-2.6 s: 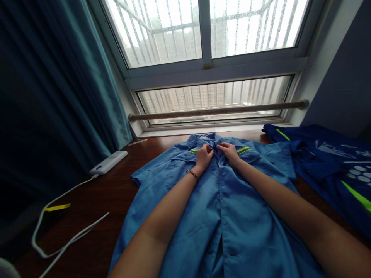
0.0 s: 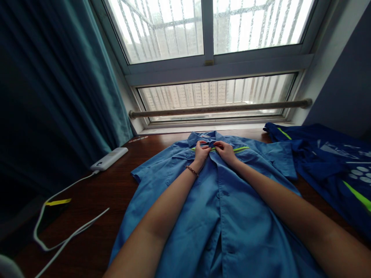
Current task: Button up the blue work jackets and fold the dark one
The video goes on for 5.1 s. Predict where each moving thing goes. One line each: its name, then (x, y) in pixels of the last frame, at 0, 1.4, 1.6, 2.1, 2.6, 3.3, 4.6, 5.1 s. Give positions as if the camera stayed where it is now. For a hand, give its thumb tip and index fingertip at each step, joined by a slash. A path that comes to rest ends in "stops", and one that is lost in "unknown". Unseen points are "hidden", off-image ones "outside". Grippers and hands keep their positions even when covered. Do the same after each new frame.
left hand: (212, 148)/(206, 142) (209, 147)/(210, 144) (211, 147)/(212, 143) (213, 157)/(212, 155) (218, 170)/(213, 170) (215, 169)/(212, 166) (215, 167)/(209, 161) (215, 170)/(208, 160)
right hand: (216, 147)/(213, 145) (210, 153)/(214, 153) (214, 168)/(217, 164) (219, 171)/(222, 170) (221, 164)/(222, 163) (219, 164)/(216, 166) (214, 170)/(215, 166) (214, 165)/(215, 166)

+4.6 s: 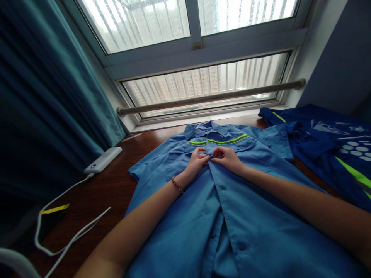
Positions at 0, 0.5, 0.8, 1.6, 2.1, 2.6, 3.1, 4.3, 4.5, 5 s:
light blue work jacket: (217, 188) (217, 189) (216, 190) (217, 190) (217, 190) (218, 182) (216, 163) stops
left hand: (213, 157)/(206, 151) (213, 160)/(205, 150) (214, 161)/(206, 152) (213, 158)/(206, 150) (214, 158)/(207, 150) (214, 155)/(209, 147) (210, 142)/(207, 135) (217, 159)/(214, 159) stops
right hand: (212, 160)/(213, 156) (212, 154)/(213, 156) (211, 156)/(213, 158) (212, 160)/(212, 156) (213, 154)/(215, 157) (215, 150)/(215, 152) (218, 159)/(220, 159) unknown

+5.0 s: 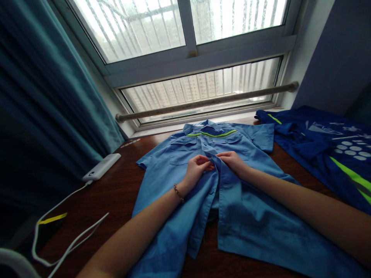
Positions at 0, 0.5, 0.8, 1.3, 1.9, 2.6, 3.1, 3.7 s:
right hand: (215, 159)/(213, 161) (214, 166)/(215, 164) (212, 166)/(213, 160) (211, 166)/(212, 159) (211, 167)/(212, 158) (212, 158)/(215, 160) stops

